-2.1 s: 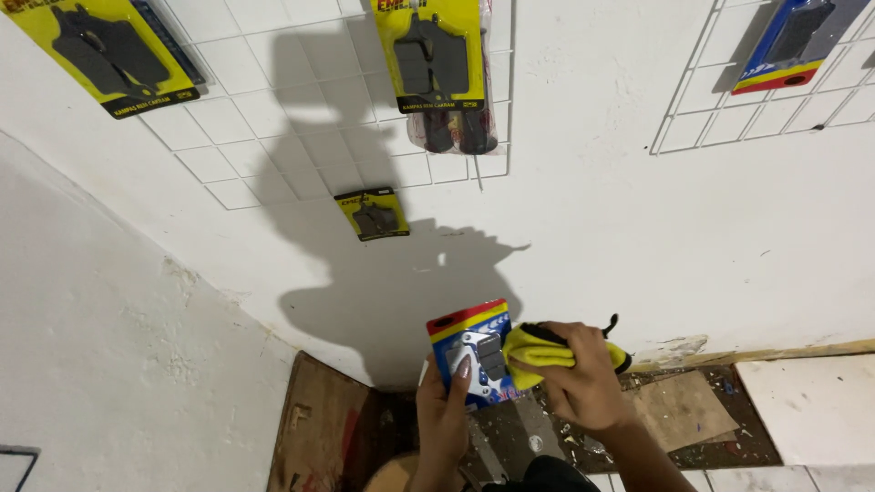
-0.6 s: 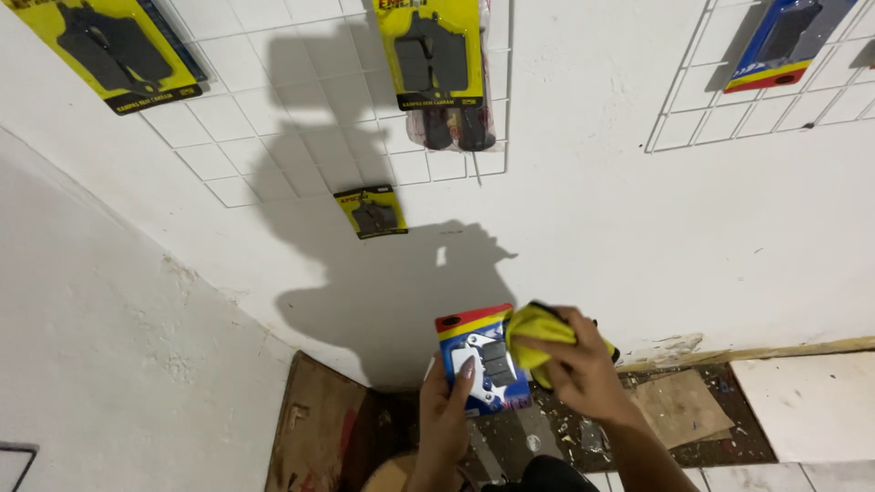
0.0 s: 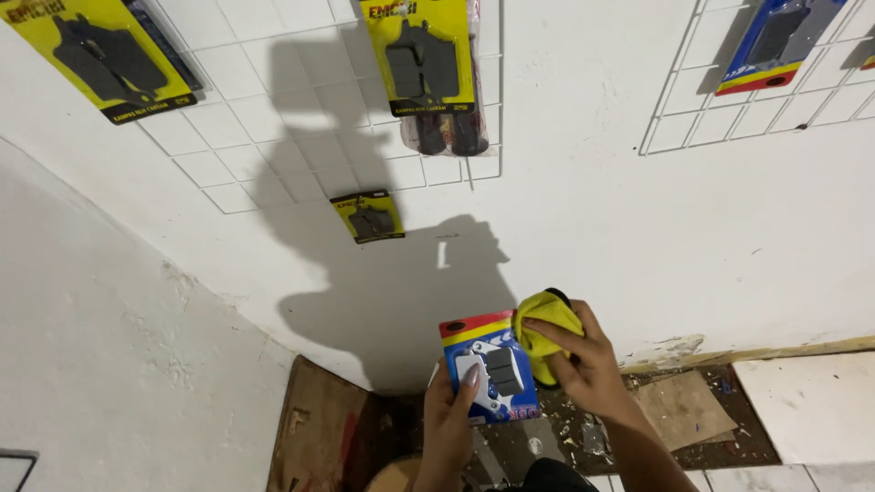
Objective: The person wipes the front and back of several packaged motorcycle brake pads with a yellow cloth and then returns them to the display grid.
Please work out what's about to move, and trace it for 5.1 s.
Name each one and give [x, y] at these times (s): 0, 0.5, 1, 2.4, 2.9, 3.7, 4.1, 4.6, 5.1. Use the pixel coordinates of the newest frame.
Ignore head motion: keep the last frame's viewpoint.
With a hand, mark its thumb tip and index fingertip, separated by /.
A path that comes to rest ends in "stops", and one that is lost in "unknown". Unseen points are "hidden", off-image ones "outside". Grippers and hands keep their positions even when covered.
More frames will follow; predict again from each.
blue OSK brake pad package: [488, 368] [498, 369] [491, 368] [488, 364] [472, 352] [498, 324] [506, 309] [516, 315] [499, 325]
yellow cloth with black trim: [548, 332] [560, 337] [559, 343] [549, 348] [550, 367] [565, 324] [572, 322] [575, 327] [567, 326]
left hand: [474, 374]/[476, 355] [483, 375]/[488, 361] [478, 376]/[482, 363] [479, 375]/[480, 360] [458, 361]/[453, 349] [492, 339]/[482, 324] [499, 321]/[498, 304] [514, 340]/[512, 325] [494, 349]/[507, 360]
right hand: [550, 352]/[528, 325] [553, 353]/[538, 334] [555, 357]/[529, 344] [538, 359]/[529, 349] [550, 356]/[543, 330] [553, 336]/[550, 313] [566, 333]/[560, 311] [571, 342]/[562, 315] [559, 337]/[555, 304]

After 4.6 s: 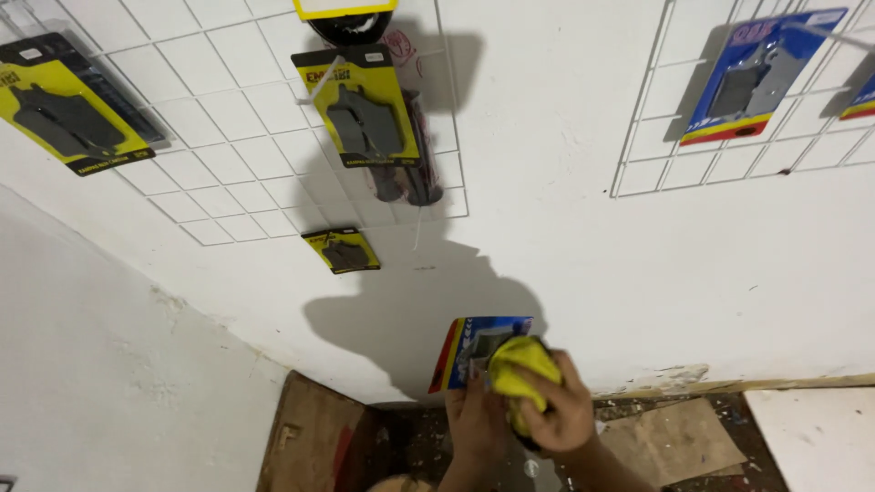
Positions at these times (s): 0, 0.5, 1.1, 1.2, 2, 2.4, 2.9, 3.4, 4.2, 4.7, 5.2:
blue OSK brake pad package: [480, 353] [465, 360] [464, 368] [460, 367] [499, 381] [486, 375] [483, 374] [484, 381] [475, 367] [484, 386] [470, 378]
yellow cloth with black trim: [524, 379] [517, 375] [542, 370] [539, 389] [550, 389] [557, 361] [545, 355] stops
left hand: [476, 379]/[476, 362] [458, 386]/[472, 398] [450, 393]/[464, 376] [467, 390]/[491, 385] [494, 410]/[497, 397] [483, 408]/[487, 394] [479, 412]/[486, 397] [475, 420]/[485, 409] [473, 403]/[473, 397] [479, 420]/[481, 410] [467, 412]/[473, 399]
right hand: [518, 394]/[512, 364] [509, 386]/[507, 351] [536, 366]/[537, 334] [536, 369]/[530, 361] [540, 363]/[526, 351] [559, 377]/[532, 357] [544, 372]/[523, 350] [536, 369]/[520, 341] [536, 380]/[522, 345] [534, 375]/[519, 349] [528, 376]/[516, 351]

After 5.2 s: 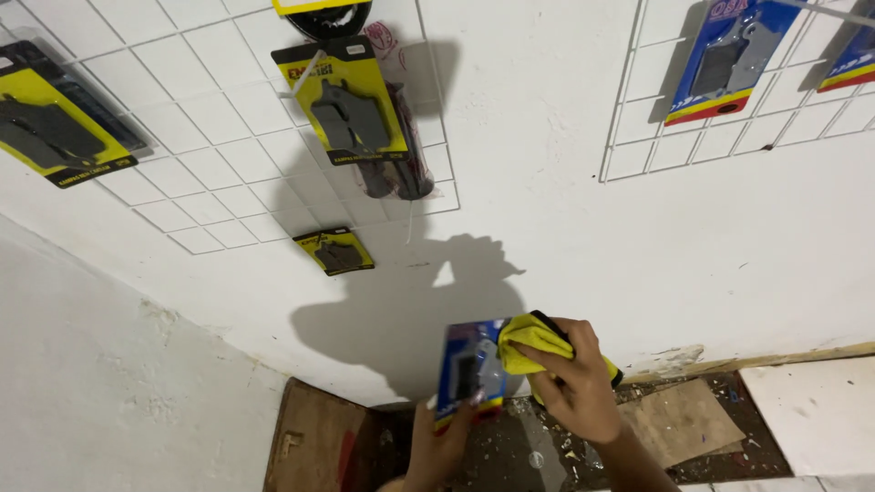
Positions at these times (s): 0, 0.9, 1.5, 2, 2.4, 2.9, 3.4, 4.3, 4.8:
blue OSK brake pad package: [472, 373] [468, 361] [485, 364] [484, 359] [499, 357] [501, 352] [502, 354] [505, 358] [505, 364]
yellow cloth with black trim: [541, 348] [542, 378] [550, 350] [548, 337] [549, 335] [548, 355] [546, 356] [553, 356] [533, 370]
left hand: [471, 407]/[476, 394] [471, 389]/[459, 380] [485, 393]/[475, 394] [488, 388]/[491, 384] [502, 391]/[508, 385] [503, 396]/[507, 379] [500, 397]/[504, 385] [504, 395]/[509, 397] [501, 409]/[505, 402]
right hand: [530, 368]/[516, 343] [543, 401]/[518, 384] [551, 367]/[526, 350] [552, 355]/[526, 336] [553, 353]/[527, 326] [550, 373]/[523, 354] [546, 381]/[516, 353] [550, 374]/[523, 354] [525, 385]/[509, 360]

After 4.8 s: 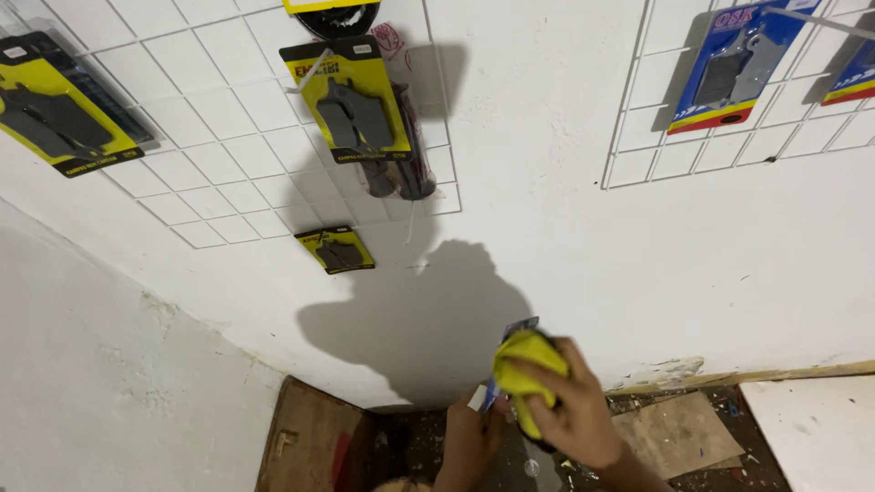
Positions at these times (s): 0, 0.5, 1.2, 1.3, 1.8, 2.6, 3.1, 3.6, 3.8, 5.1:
blue OSK brake pad package: [503, 365] [500, 360] [495, 355] [494, 353] [497, 358] [506, 342] [496, 343] [495, 350] [495, 356] [494, 359]
yellow cloth with black trim: [530, 372] [524, 367] [522, 358] [522, 355] [527, 345] [514, 362] [511, 364] [507, 369] [516, 357] [550, 391]
left hand: [498, 409]/[503, 403] [492, 403]/[498, 384] [486, 392]/[491, 370] [488, 391]/[494, 375] [494, 393]/[499, 373] [499, 399]/[500, 392] [493, 397]/[495, 387] [495, 393]/[495, 397] [493, 397]/[494, 396] [501, 382]/[500, 374]
right hand: [522, 387]/[507, 360] [521, 382]/[503, 356] [515, 362]/[498, 337] [511, 364]/[500, 334] [518, 353]/[507, 323] [505, 385]/[489, 361] [505, 383]/[486, 361] [504, 393]/[480, 365] [507, 377]/[486, 351] [533, 382]/[532, 320]

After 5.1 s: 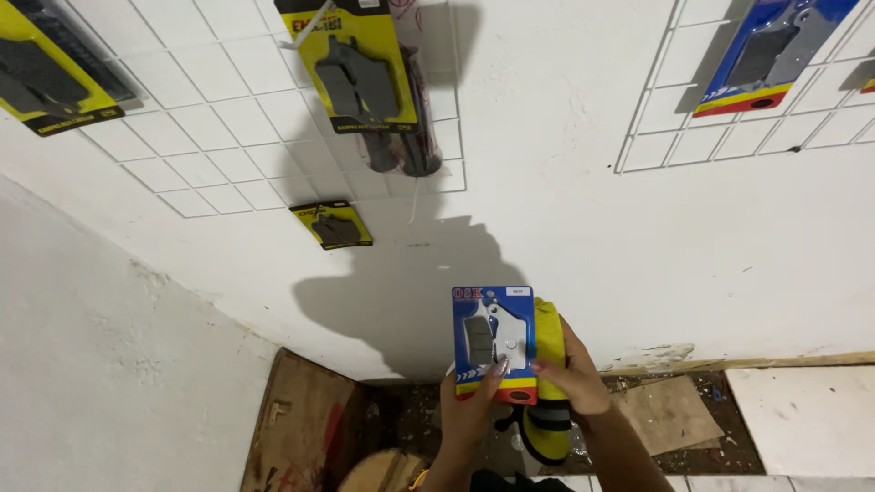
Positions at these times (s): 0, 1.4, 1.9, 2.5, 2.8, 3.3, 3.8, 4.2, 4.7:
yellow cloth with black trim: [550, 379] [510, 371] [526, 345] [524, 343] [533, 335] [513, 354] [531, 333] [540, 330] [518, 357]
left hand: [501, 368]/[499, 360] [454, 362]/[500, 351] [452, 355]/[516, 340] [468, 358]/[513, 345] [481, 359]/[514, 348] [490, 360]/[512, 351] [496, 357]/[511, 329] [482, 377]/[497, 365] [472, 373]/[487, 357]
right hand: [533, 369]/[534, 306] [513, 389]/[479, 363] [520, 364]/[498, 328] [521, 362]/[500, 325] [528, 350]/[513, 308] [515, 374]/[488, 343] [533, 355]/[511, 313] [532, 343]/[522, 298] [507, 377]/[496, 343]

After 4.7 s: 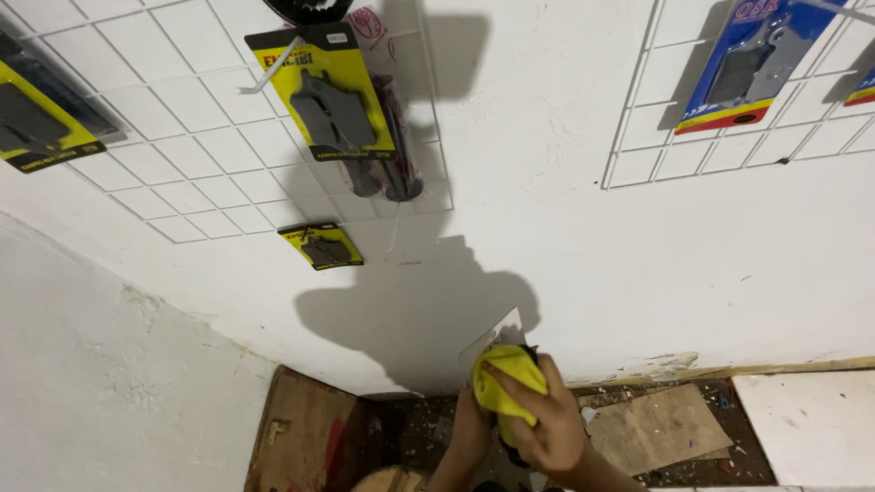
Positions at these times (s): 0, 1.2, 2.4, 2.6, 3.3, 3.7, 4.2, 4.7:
blue OSK brake pad package: [495, 358] [487, 362] [470, 355] [466, 356] [433, 356] [425, 362] [429, 360] [438, 366]
yellow cloth with black trim: [510, 384] [497, 397] [490, 405] [504, 387] [509, 386] [500, 413] [499, 414] [530, 377]
left hand: [470, 393]/[486, 376] [443, 392]/[462, 369] [421, 389]/[448, 361] [418, 390]/[447, 360] [408, 396]/[420, 352] [387, 413]/[410, 338] [478, 397]/[401, 375] [400, 405]/[421, 356]
right hand: [500, 404]/[487, 369] [489, 420]/[474, 388] [485, 426]/[466, 403] [503, 406]/[484, 374] [507, 405]/[486, 376] [495, 431]/[475, 415] [499, 439]/[474, 410] [525, 395]/[511, 358]

